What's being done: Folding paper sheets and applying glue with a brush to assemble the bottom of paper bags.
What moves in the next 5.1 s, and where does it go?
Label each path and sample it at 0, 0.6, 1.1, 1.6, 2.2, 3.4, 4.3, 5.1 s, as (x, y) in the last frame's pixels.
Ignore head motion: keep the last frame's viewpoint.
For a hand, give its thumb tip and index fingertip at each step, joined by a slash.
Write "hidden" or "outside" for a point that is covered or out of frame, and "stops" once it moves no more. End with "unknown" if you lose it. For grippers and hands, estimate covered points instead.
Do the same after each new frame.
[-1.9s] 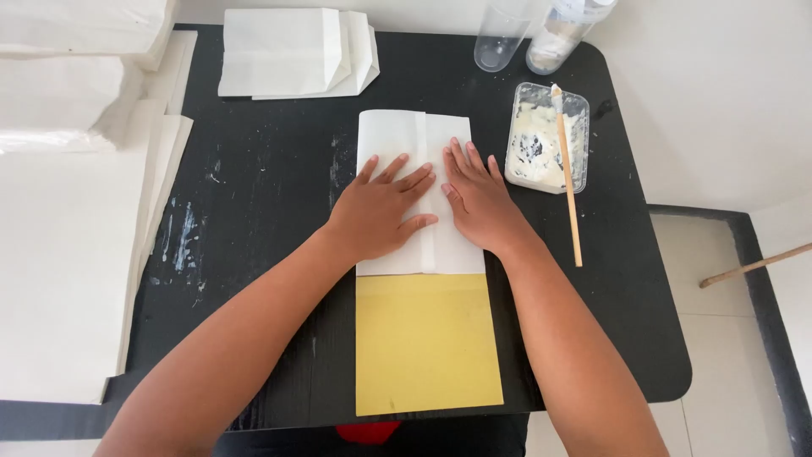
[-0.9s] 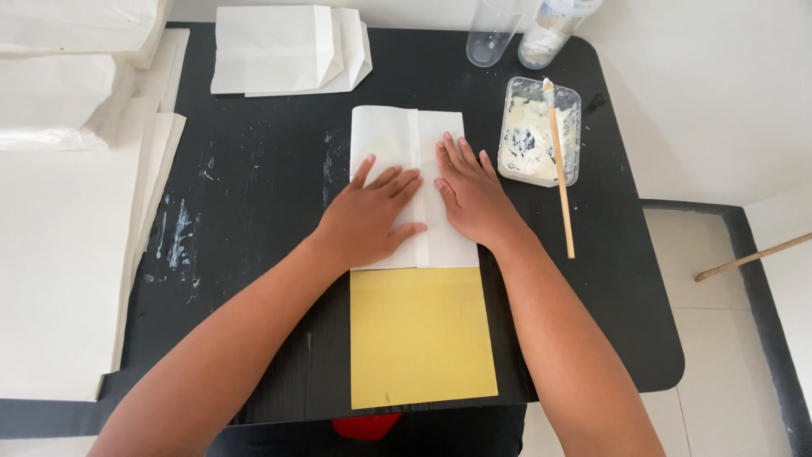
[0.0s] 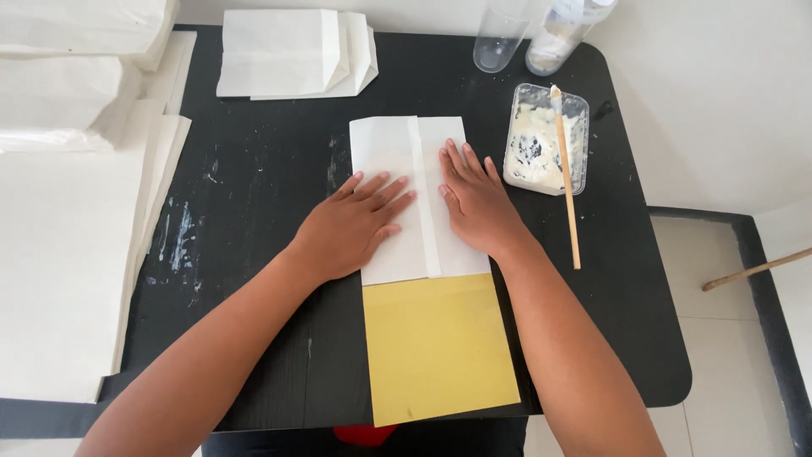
white paper bag with yellow card insert: (424, 253) (423, 254) (422, 254) (422, 254) (424, 253) (414, 252) (402, 237) (403, 242)
left hand: (402, 229)/(411, 192) (424, 190)/(424, 158) (426, 177)/(426, 133) (425, 182)/(426, 133) (431, 197)/(417, 139) (430, 221)/(434, 175) (440, 167)/(440, 136) (372, 186)/(369, 186)
right hand: (442, 186)/(439, 153) (439, 186)/(439, 154) (430, 194)/(422, 170) (433, 274)/(417, 235) (441, 193)/(433, 159) (436, 194)/(438, 163) (439, 193)/(441, 162) (421, 188)/(423, 157)

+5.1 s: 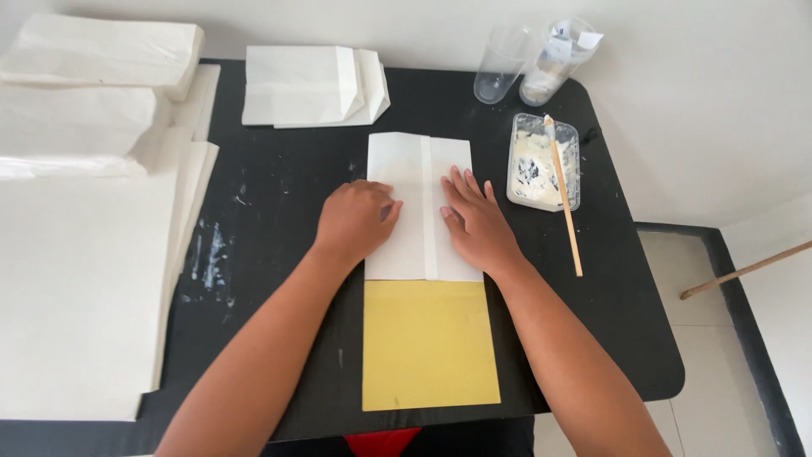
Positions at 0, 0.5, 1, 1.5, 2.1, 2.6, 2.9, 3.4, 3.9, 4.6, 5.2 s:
left hand: (396, 206)/(391, 206) (389, 207)/(396, 198) (391, 186)/(385, 174) (390, 186)/(381, 168) (388, 188)/(380, 171) (391, 192)/(380, 173) (382, 190)/(386, 182) (404, 208)/(392, 183) (422, 210)/(415, 182) (435, 199)/(422, 201) (429, 207)/(417, 208)
right hand: (442, 207)/(441, 180) (439, 179)/(441, 171) (443, 186)/(456, 173) (439, 191)/(450, 172) (442, 191)/(453, 174) (445, 189)/(455, 181) (442, 184)/(441, 183) (447, 190)/(440, 174) (456, 193)/(445, 185) (457, 199)/(450, 164) (452, 196)/(448, 173)

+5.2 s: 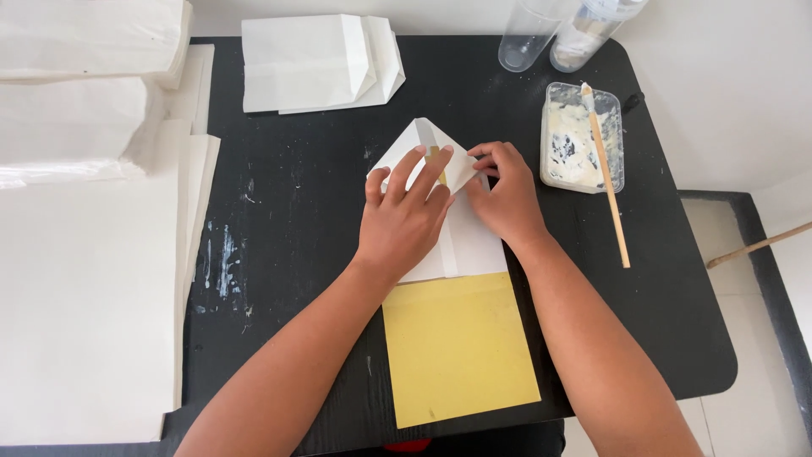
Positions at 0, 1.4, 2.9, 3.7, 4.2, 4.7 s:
left hand: (452, 198)/(437, 198) (408, 204)/(424, 196) (405, 200)/(430, 189) (444, 204)/(434, 199) (447, 213)/(412, 160) (455, 217)/(429, 165)
right hand: (475, 181)/(469, 156) (456, 173)/(453, 145) (460, 175)/(458, 143) (462, 174)/(460, 143) (459, 175)/(458, 144) (453, 180)/(450, 149)

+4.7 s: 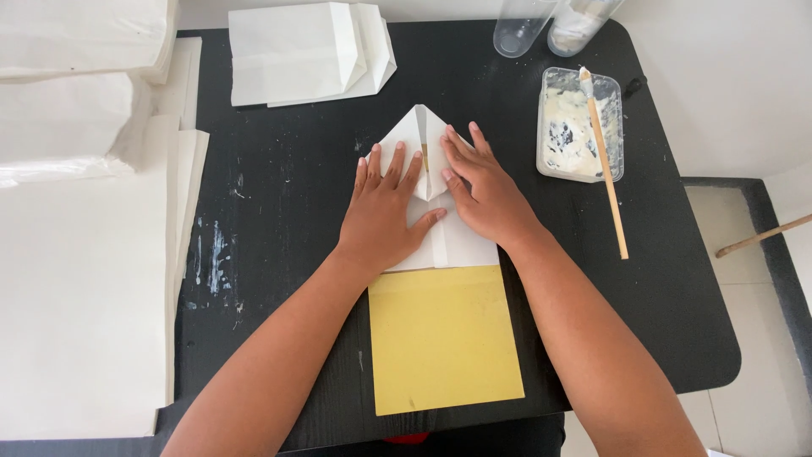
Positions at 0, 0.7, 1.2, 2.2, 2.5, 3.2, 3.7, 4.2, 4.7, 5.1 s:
left hand: (447, 209)/(421, 156) (440, 212)/(426, 161) (437, 199)/(425, 195) (446, 210)/(426, 168) (438, 206)/(431, 187) (435, 223)/(428, 196) (416, 223)/(420, 206) (412, 188)/(408, 193) (420, 195)/(421, 160) (422, 189)/(418, 154)
right hand: (445, 171)/(442, 139) (448, 170)/(446, 137) (452, 166)/(452, 133) (438, 176)/(445, 141) (440, 176)/(445, 142) (432, 180)/(446, 141) (424, 192)/(443, 146) (417, 198)/(443, 147) (418, 209)/(443, 145) (422, 185)/(447, 140)

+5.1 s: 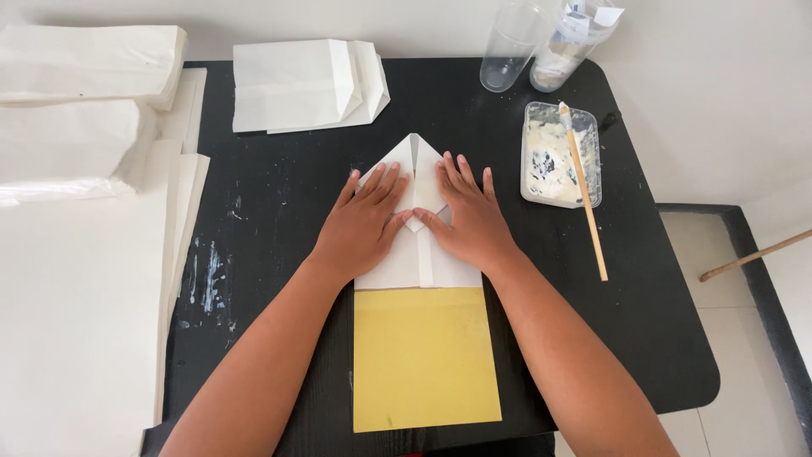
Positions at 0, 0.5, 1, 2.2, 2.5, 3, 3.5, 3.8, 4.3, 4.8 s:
white paper bag with yellow card insert: (417, 267) (418, 266) (417, 265) (418, 267) (416, 265) (418, 265) (419, 270) (427, 291) stops
left hand: (413, 213)/(409, 179) (419, 202)/(407, 168) (439, 219)/(432, 142) (437, 240)/(434, 138) (422, 231)/(399, 163) (390, 215)/(399, 198) (393, 224)/(400, 212) (411, 232)/(407, 218) (410, 217)/(406, 213) (409, 216)/(407, 214)
right hand: (412, 209)/(437, 167) (408, 223)/(436, 168) (410, 226)/(440, 169) (418, 210)/(438, 171) (417, 213)/(438, 173) (437, 220)/(417, 210) (419, 228)/(414, 230) (424, 213)/(414, 213) (426, 195)/(430, 176) (432, 185)/(453, 174)

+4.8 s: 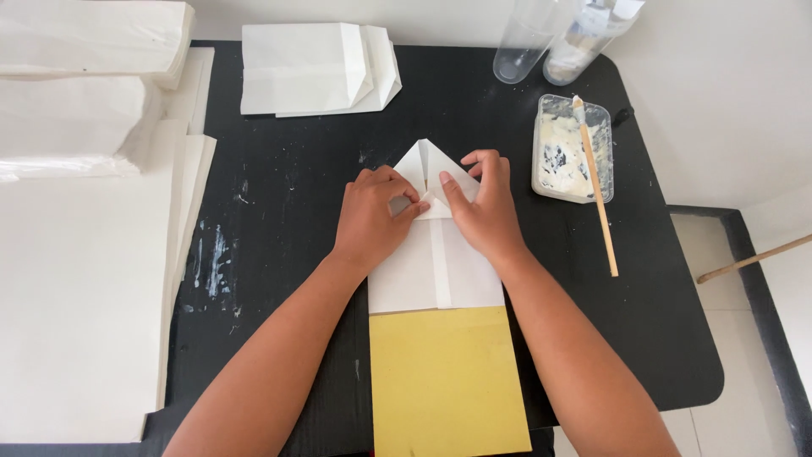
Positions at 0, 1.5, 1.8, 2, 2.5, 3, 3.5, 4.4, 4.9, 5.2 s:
white paper bag with yellow card insert: (434, 284) (434, 283) (442, 280) (441, 290) (439, 277) (442, 283) (440, 281) (445, 290) (438, 322) (438, 323)
left hand: (421, 205)/(418, 202) (649, 332)/(638, 333) unknown
right hand: (445, 174)/(466, 163) (422, 192)/(455, 143) (422, 197)/(455, 152) (423, 202)/(454, 153) (426, 196)/(456, 150) (429, 195)/(459, 150) (429, 196)/(460, 148) (433, 188)/(461, 146) (409, 227)/(423, 162) (408, 229)/(419, 161)

